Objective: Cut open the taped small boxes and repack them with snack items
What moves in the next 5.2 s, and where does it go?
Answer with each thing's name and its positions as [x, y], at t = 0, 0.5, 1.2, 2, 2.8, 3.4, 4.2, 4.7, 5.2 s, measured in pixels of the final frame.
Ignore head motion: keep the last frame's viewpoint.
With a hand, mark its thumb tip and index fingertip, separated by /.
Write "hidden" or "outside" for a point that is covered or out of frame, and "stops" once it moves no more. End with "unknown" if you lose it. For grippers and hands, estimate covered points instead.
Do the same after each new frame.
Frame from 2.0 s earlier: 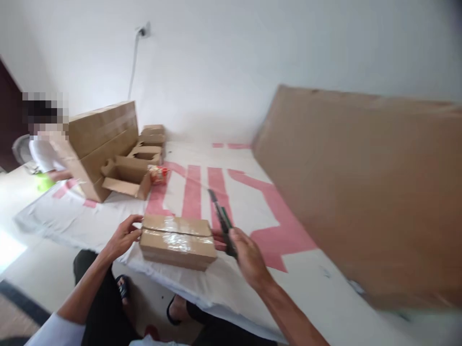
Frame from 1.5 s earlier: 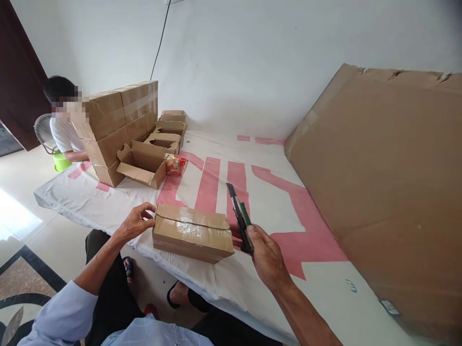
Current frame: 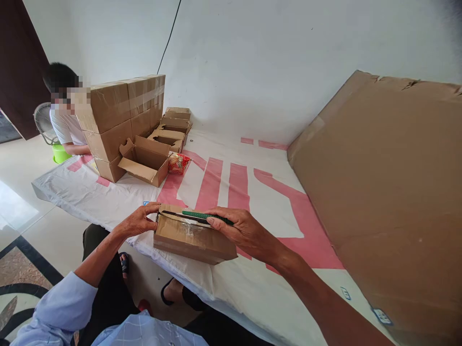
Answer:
green utility knife: [200, 217] [199, 222] [188, 222] [201, 223] [208, 226] [308, 224] [266, 253] stops
small taped cardboard box: [193, 237] [196, 243] [192, 240] [195, 237] [197, 238] [197, 226] [187, 227] [187, 233] [190, 236]
green and white drink carton: hidden hidden hidden hidden hidden hidden [185, 235] [180, 242] [175, 238]
left hand: [164, 229]/[175, 214] [164, 233]/[173, 217] [161, 233]/[174, 216] [163, 228]/[177, 217] [159, 228]/[178, 220] [160, 226]/[175, 204] [158, 244]/[166, 199] [154, 251]/[165, 206] [159, 260]/[162, 203]
right hand: [208, 218]/[196, 220] [203, 221]/[197, 225] [194, 220]/[190, 227] [208, 221]/[200, 224] [217, 226]/[218, 233] [319, 230]/[300, 227] [207, 249]/[211, 204] [198, 247]/[191, 240] [196, 247]/[190, 242]

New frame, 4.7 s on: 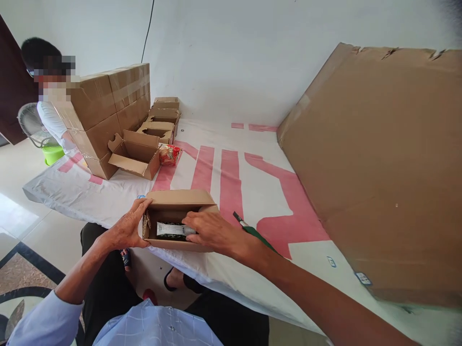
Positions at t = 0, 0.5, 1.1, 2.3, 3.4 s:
green and white drink carton: [173, 232] [169, 229] [177, 205] [172, 183] [172, 185]
left hand: [148, 243]/[156, 199] [154, 251]/[153, 196] [161, 231]/[154, 189] [176, 197]/[174, 189] [171, 195]/[174, 180]
right hand: [190, 234]/[184, 228] [190, 235]/[185, 231] [191, 209]/[182, 197] [169, 197]/[171, 190] [172, 197]/[170, 189]

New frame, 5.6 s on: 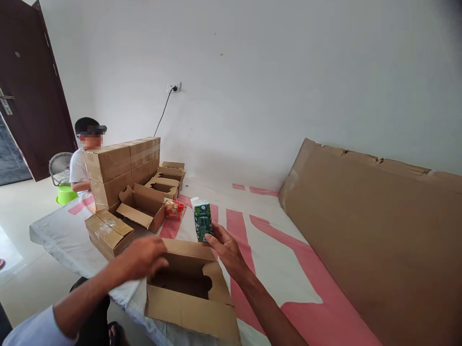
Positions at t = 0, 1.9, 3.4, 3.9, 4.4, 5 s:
green utility knife: hidden hidden hidden outside [296, 333] [219, 289]
small taped cardboard box: [190, 290] [174, 264] [154, 216] [151, 218] stops
small taped cardboard box: [110, 234] [110, 234] [110, 234] [100, 245] [158, 296] [173, 303]
green and white drink carton: [202, 220] [162, 216] hidden hidden hidden hidden
left hand: [163, 264]/[166, 260] [142, 240]/[144, 238] [143, 233]/[149, 209] [102, 221]/[95, 218] [140, 264]/[142, 254] [146, 267]/[153, 268]
right hand: [205, 232]/[202, 224] [179, 228]/[180, 233] unknown

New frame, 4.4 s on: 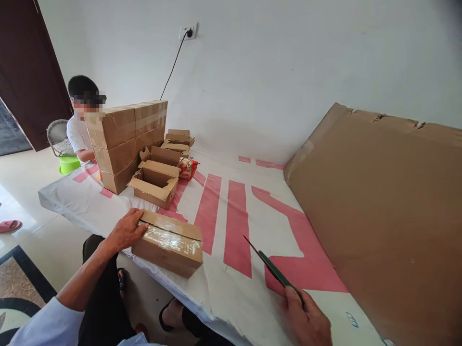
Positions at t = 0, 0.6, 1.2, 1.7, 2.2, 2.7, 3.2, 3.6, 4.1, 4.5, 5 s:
green utility knife: [276, 272] [217, 241] [190, 235] [189, 230] [181, 226] [188, 228] [197, 231] [206, 234] [216, 239] [210, 236] [227, 244]
small taped cardboard box: [167, 242] [181, 248] [184, 245] [184, 244] [183, 244] [185, 244] [189, 245] [191, 246] [194, 251] [198, 252] [200, 250]
left hand: [145, 224]/[146, 216] [151, 226]/[157, 226] [153, 237]/[161, 222] [155, 239]/[162, 223] [153, 238]/[164, 222] [155, 239]/[167, 224] [153, 238]/[169, 221] [156, 238]/[172, 225] [155, 238]/[174, 226] [163, 237]/[178, 229] [164, 237]/[177, 230]
right hand: [285, 284]/[279, 288] [232, 247]/[225, 255] [208, 234]/[201, 238] [204, 226]/[205, 235] [192, 222]/[193, 231] [197, 220]/[197, 229] unknown

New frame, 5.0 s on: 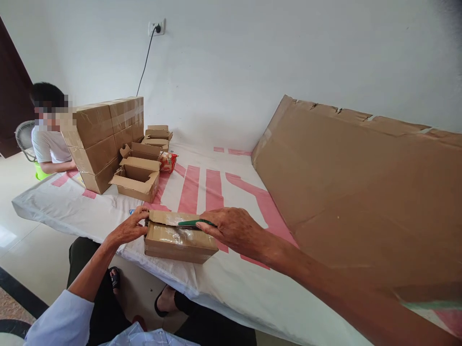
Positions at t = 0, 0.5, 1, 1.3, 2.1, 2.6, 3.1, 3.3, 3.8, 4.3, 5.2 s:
green utility knife: [195, 224] [210, 228] [262, 246] [254, 261] [250, 265] stops
small taped cardboard box: [180, 236] [181, 237] [180, 235] [181, 232] [165, 233] [169, 234] [169, 240] [171, 242] [174, 242] [179, 246] [181, 247]
red snack packet: hidden hidden hidden [160, 237] [160, 237] [160, 237] [160, 237] [160, 237] [160, 237] [167, 237] [181, 206]
left hand: [148, 231]/[160, 222] [147, 232]/[161, 218] [150, 235]/[159, 215] [154, 245]/[156, 210] [140, 248]/[147, 210] [143, 250]/[146, 209] [150, 229]/[147, 208] [146, 218]/[148, 209] [142, 213]/[146, 211] [158, 242]/[151, 212] [159, 225]/[151, 198]
right hand: [196, 220]/[202, 230] [213, 229]/[219, 238] [270, 255]/[264, 251] [254, 264]/[254, 259] [183, 236]/[185, 220] [209, 226]/[206, 215] [198, 238]/[196, 228] [200, 240]/[201, 229] [191, 244]/[187, 240] [191, 246]/[189, 253] [202, 205]/[205, 217]

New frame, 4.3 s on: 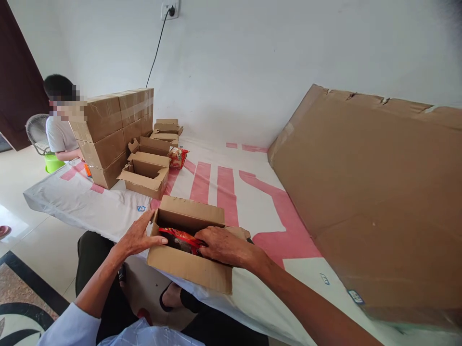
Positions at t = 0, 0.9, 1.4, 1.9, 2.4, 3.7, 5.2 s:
red snack packet: [182, 237] [208, 208] [199, 189] [193, 180] [194, 178] [198, 185] [198, 184]
left hand: [167, 240]/[160, 208] [170, 222]/[161, 194] [182, 197]/[177, 197] [177, 192]/[177, 192] [180, 189]/[176, 189] [181, 194]/[177, 194] [182, 194]/[176, 196]
right hand: [201, 245]/[199, 252] [218, 204]/[219, 216] [209, 175]/[212, 167] [194, 190]/[188, 186] [198, 184]/[192, 183] [206, 188]/[195, 189] [204, 191]/[197, 188]

